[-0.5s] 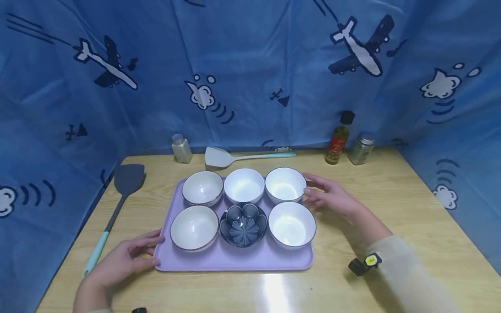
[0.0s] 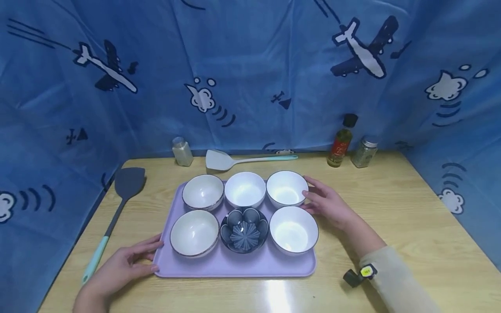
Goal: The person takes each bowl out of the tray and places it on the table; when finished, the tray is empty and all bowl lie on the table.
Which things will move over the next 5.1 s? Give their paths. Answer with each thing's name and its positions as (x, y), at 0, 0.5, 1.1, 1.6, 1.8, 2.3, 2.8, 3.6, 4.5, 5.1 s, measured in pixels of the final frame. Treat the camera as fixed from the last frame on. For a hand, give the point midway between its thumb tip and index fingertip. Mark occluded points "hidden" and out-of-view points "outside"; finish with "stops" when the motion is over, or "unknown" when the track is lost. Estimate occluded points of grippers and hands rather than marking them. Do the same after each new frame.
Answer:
white bowl with dark rim: (287, 190) (288, 188) (318, 171) (321, 175) stops
white bowl with dark rim: (294, 230) (294, 230) (294, 230) (294, 230) (294, 230) (294, 230) (294, 230) (294, 230) (294, 230) (311, 216)
right hand: (300, 183) (303, 183) (329, 168) (333, 173) (331, 174) (330, 173) (325, 182) (309, 214) (303, 217) (320, 205)

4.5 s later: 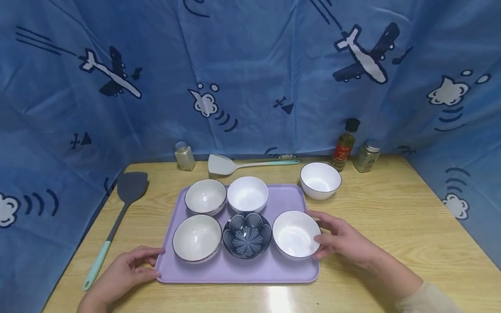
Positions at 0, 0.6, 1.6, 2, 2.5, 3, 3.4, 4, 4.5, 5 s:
white bowl with dark rim: (297, 235) (314, 221) (364, 179) (370, 177) (364, 179) stops
right hand: (306, 222) (323, 209) (374, 175) (378, 173) (371, 175) (368, 177) (370, 176) (370, 175) (328, 182) (290, 192)

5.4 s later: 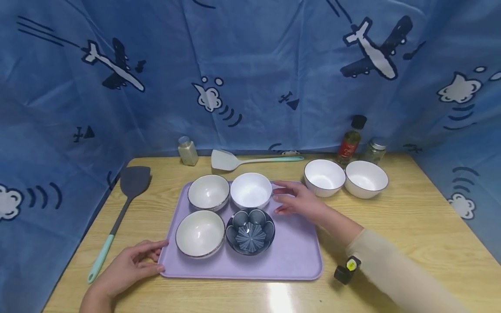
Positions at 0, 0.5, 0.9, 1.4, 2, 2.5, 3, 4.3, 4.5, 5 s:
plain white bowl: (251, 191) (251, 191) (258, 186) (282, 190) (326, 207) (339, 209) (338, 211) (335, 208) stops
right hand: (274, 188) (265, 184) (272, 181) (296, 183) (334, 198) (347, 202) (347, 203) (354, 191) (343, 189) (304, 198)

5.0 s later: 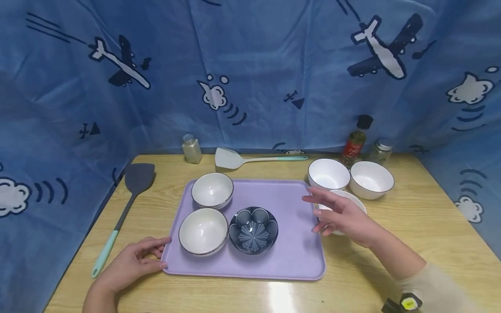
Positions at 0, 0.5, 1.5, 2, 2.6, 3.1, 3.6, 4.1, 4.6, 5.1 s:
dark blue flower-patterned bowl: (253, 230) (253, 230) (253, 231) (263, 229) (315, 218) (371, 213) (397, 207) (393, 210) (392, 214) (391, 216)
right hand: (307, 198) (282, 211) (264, 217) (275, 215) (324, 205) (376, 199) (401, 197) (396, 200) (397, 206) (396, 206)

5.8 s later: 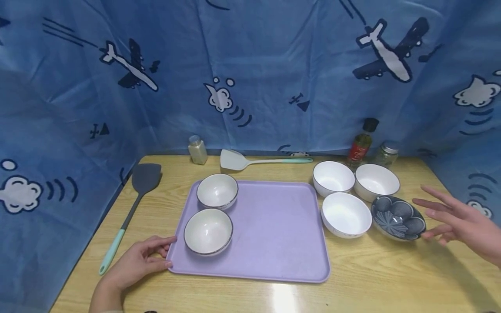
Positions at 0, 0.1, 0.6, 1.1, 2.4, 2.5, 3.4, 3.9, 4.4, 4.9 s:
cream bowl with brown rim: (217, 191) (217, 191) (217, 191) (217, 191) (217, 191) (217, 192) (230, 190) (249, 187) (278, 204) (321, 227)
right hand: (414, 194) (410, 195) (361, 188) (316, 181) (237, 188) (236, 187) (246, 183) (266, 181) (291, 193) (329, 209)

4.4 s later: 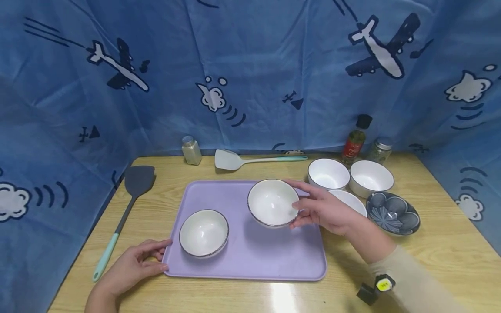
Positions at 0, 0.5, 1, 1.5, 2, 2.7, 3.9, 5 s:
cream bowl with brown rim: (273, 203) (317, 226) (347, 243) (358, 253) (355, 257) (354, 260) (350, 270) (350, 270)
right hand: (287, 192) (324, 207) (349, 221) (359, 229) (355, 233) (352, 235) (329, 215) (235, 207)

